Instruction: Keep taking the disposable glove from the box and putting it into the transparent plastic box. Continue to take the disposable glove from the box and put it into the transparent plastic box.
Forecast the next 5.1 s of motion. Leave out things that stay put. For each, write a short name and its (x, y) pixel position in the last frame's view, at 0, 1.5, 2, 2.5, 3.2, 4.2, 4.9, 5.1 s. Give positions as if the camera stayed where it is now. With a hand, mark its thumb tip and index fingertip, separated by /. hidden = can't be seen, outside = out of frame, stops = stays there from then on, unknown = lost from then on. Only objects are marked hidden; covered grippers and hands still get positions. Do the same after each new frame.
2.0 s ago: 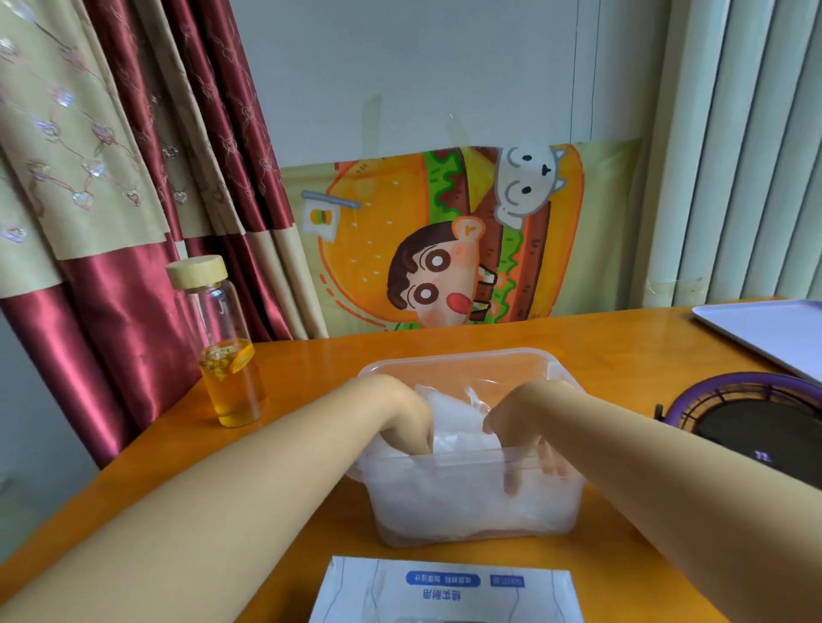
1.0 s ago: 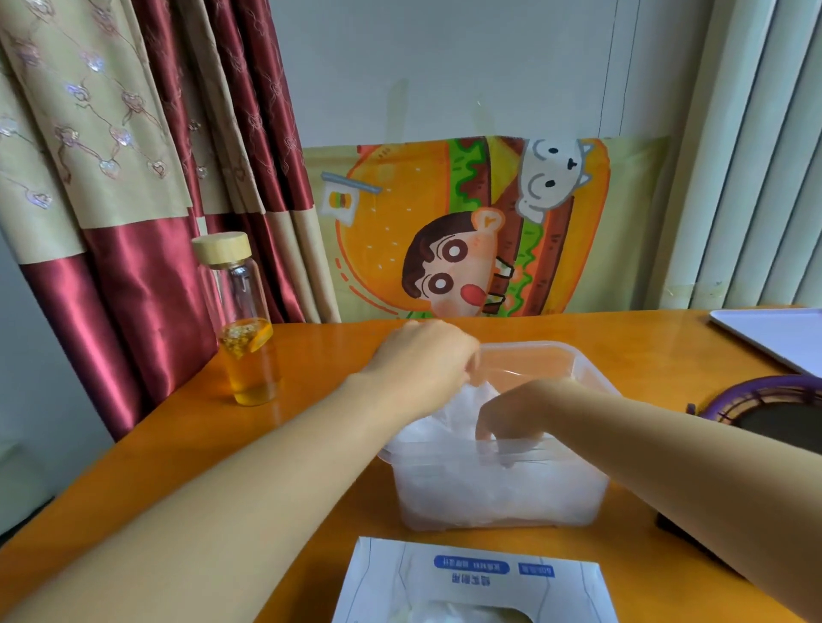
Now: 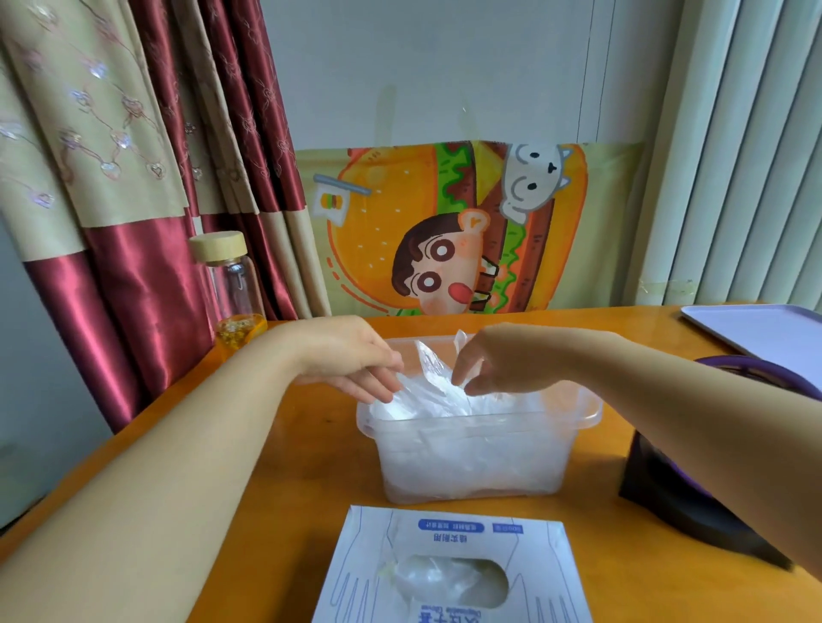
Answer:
clear disposable glove: (437, 581) (437, 581) (455, 569) (429, 404) (388, 396) (462, 374) (468, 393) (464, 395)
left hand: (400, 356)/(407, 367) outside/(424, 524) outside/(421, 533) (396, 448)/(386, 370) (375, 341)/(371, 353) (397, 295)/(397, 277) (416, 423)/(416, 414) (412, 433)/(409, 426)
right hand: (460, 386)/(445, 382) (446, 586)/(402, 564) (441, 532)/(436, 526) (483, 394)/(459, 410) (444, 436)/(443, 440) (522, 400)/(521, 365) (523, 423)/(518, 381) (526, 421)/(513, 385)

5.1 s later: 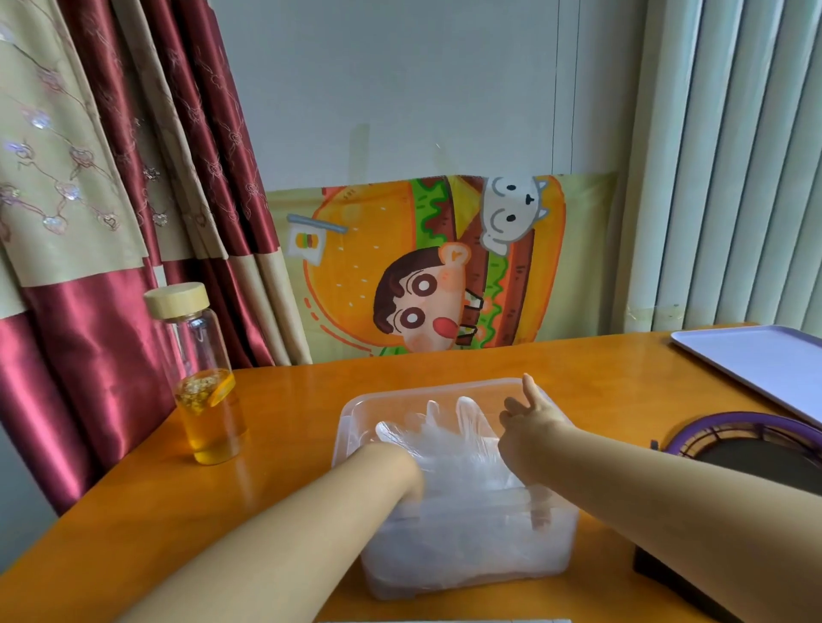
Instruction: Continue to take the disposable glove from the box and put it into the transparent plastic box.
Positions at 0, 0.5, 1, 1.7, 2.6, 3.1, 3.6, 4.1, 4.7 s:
clear disposable glove: (452, 456) (446, 459) (417, 471) (389, 571) (389, 571) hidden hidden hidden hidden
clear disposable glove: outside outside outside outside outside (399, 524) (403, 560) (340, 403) (399, 318)
left hand: (395, 504)/(393, 492) (400, 494)/(398, 480) (390, 439)/(346, 455) (355, 559)/(359, 524) outside/(404, 619) outside/(380, 565) (268, 467)/(395, 411) (304, 330)/(340, 302) (363, 250)/(380, 226)
right hand: (523, 482)/(505, 438) (495, 533)/(480, 470) (479, 528)/(474, 468) (421, 583)/(395, 581) outside (439, 415)/(427, 411) (449, 475)/(433, 469) (456, 421)/(466, 378) (479, 278)/(452, 307)

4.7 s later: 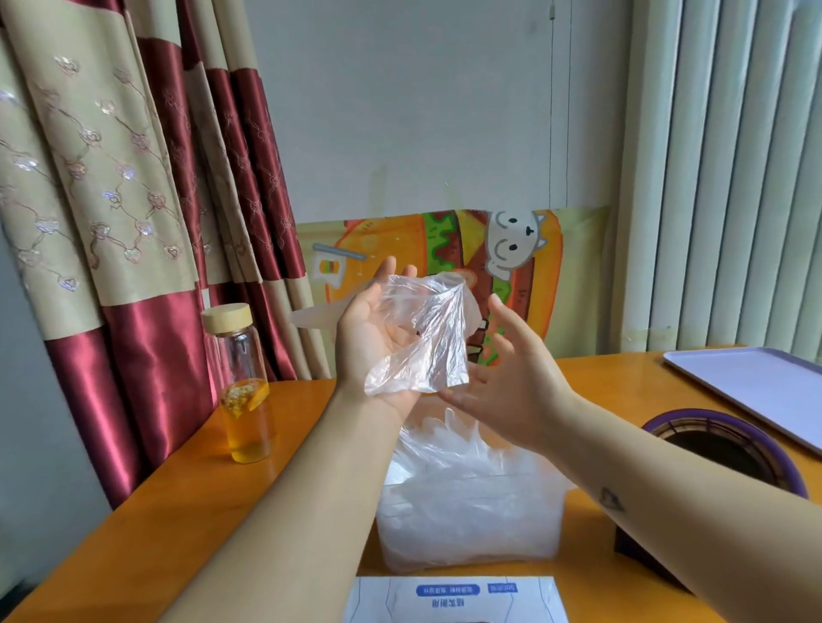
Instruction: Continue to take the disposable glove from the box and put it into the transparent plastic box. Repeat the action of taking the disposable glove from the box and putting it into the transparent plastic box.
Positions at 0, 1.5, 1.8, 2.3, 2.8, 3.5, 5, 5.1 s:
clear disposable glove: (417, 331) (486, 427) (481, 461) (463, 463) (453, 465) (454, 464) (435, 471) (435, 471)
left hand: (391, 280)/(405, 263) (465, 450)/(468, 431) (443, 467)/(467, 455) (433, 491)/(449, 485) (427, 496)/(420, 462) (408, 495)/(400, 488) outside/(436, 540) outside/(436, 567)
right hand: (478, 302)/(458, 324) (505, 408)/(484, 338) (517, 451)/(516, 410) (485, 512)/(472, 447) (480, 511)/(473, 468) (486, 522)/(477, 479) (467, 617)/(434, 620) outside

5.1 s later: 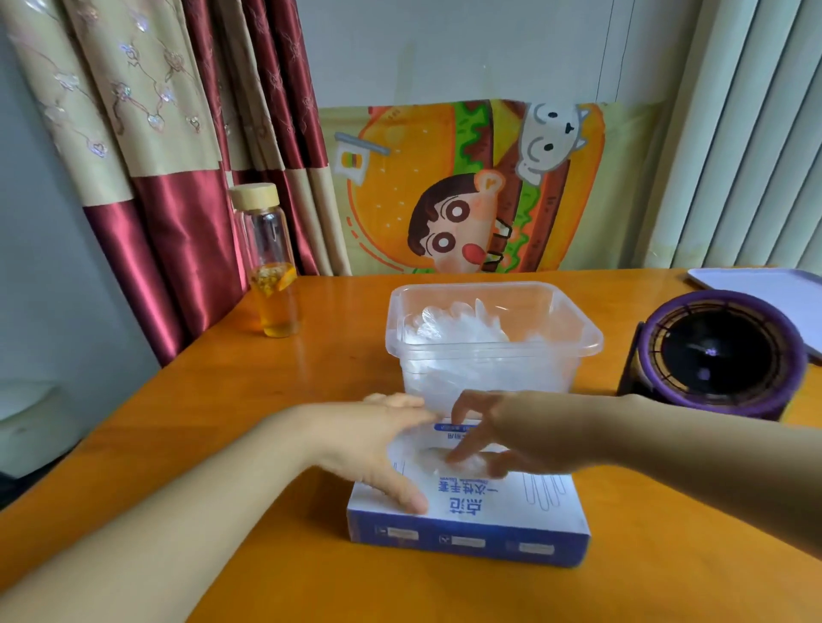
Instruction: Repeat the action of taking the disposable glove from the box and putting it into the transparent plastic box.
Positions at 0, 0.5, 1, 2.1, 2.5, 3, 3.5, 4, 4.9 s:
clear disposable glove: (443, 462) (428, 457) (431, 457) (468, 393) (475, 323) (441, 272) (445, 236) (453, 287) (485, 336)
left hand: (432, 504)/(452, 409) (435, 512)/(452, 419) (434, 513)/(451, 420) (440, 520)/(449, 423) (427, 342)/(460, 327) (409, 237)/(426, 208) (428, 193)/(411, 169) (347, 282)/(338, 249) (479, 380)/(481, 368)
right hand: (479, 461)/(437, 457) (442, 471)/(432, 471) (439, 471)/(425, 472) (456, 321)/(458, 322) (490, 262)/(488, 261) (505, 271)/(499, 283) (485, 231)/(491, 187) (519, 298)/(493, 237) (507, 384)/(484, 328)

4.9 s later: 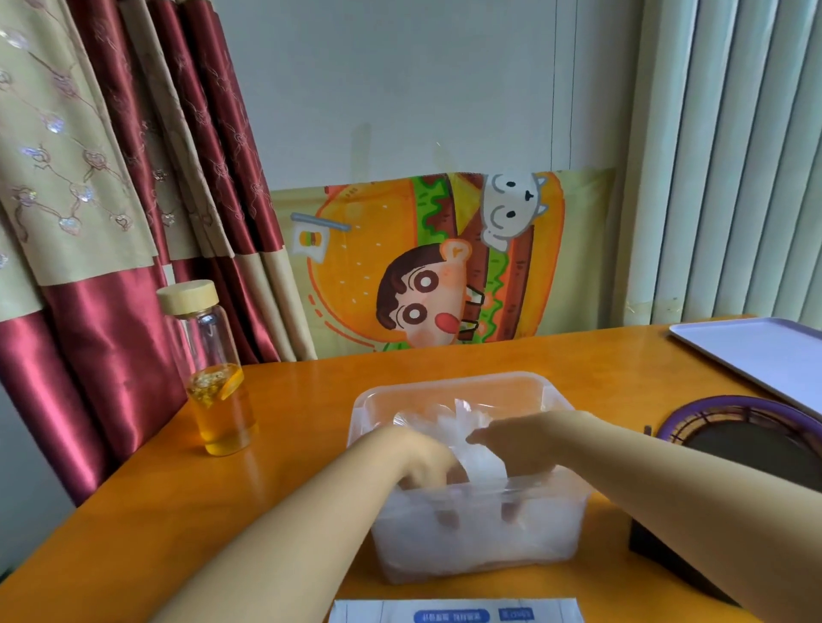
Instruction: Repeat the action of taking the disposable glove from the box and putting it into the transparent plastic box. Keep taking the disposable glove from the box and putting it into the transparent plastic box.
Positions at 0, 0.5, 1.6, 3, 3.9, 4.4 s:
clear disposable glove: (465, 452) (458, 451) (436, 473) hidden hidden hidden
clear disposable glove: hidden hidden outside (426, 493) (407, 440) (409, 467)
left hand: (464, 517)/(464, 490) (442, 512)/(423, 498) outside/(435, 614) (392, 431)/(389, 453) (395, 378)/(394, 382) (291, 343)/(305, 322)
right hand: (498, 515)/(464, 431) (512, 528)/(481, 468) outside (465, 442)/(442, 444) (446, 441)/(444, 370) (451, 411)/(421, 343)

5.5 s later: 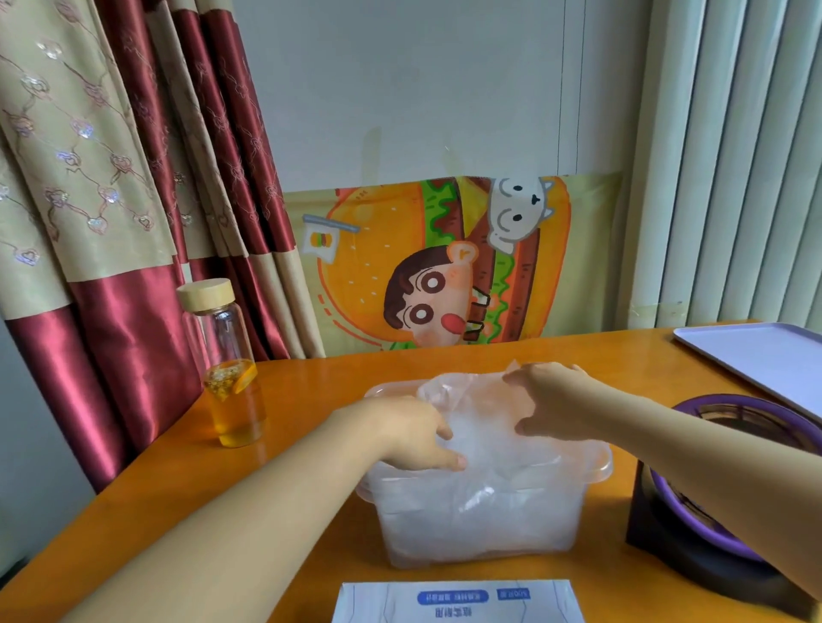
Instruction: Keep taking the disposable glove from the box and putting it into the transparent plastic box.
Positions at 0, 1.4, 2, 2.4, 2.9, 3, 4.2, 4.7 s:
clear disposable glove: (482, 430) (448, 441) (424, 454) (436, 452) (449, 441) (447, 437) (431, 451) (431, 451)
left hand: (465, 458)/(451, 427) (428, 466)/(399, 467) (390, 440)/(404, 416) (445, 435)/(463, 432) (435, 442)/(404, 453) (424, 438)/(393, 452) (331, 379)/(344, 380) outside/(422, 582)
right hand: (508, 424)/(499, 373) (489, 509)/(457, 460) (470, 443)/(455, 414) (442, 455)/(454, 470) (482, 426)/(468, 428) (466, 419)/(463, 439) (451, 544)/(423, 547) outside

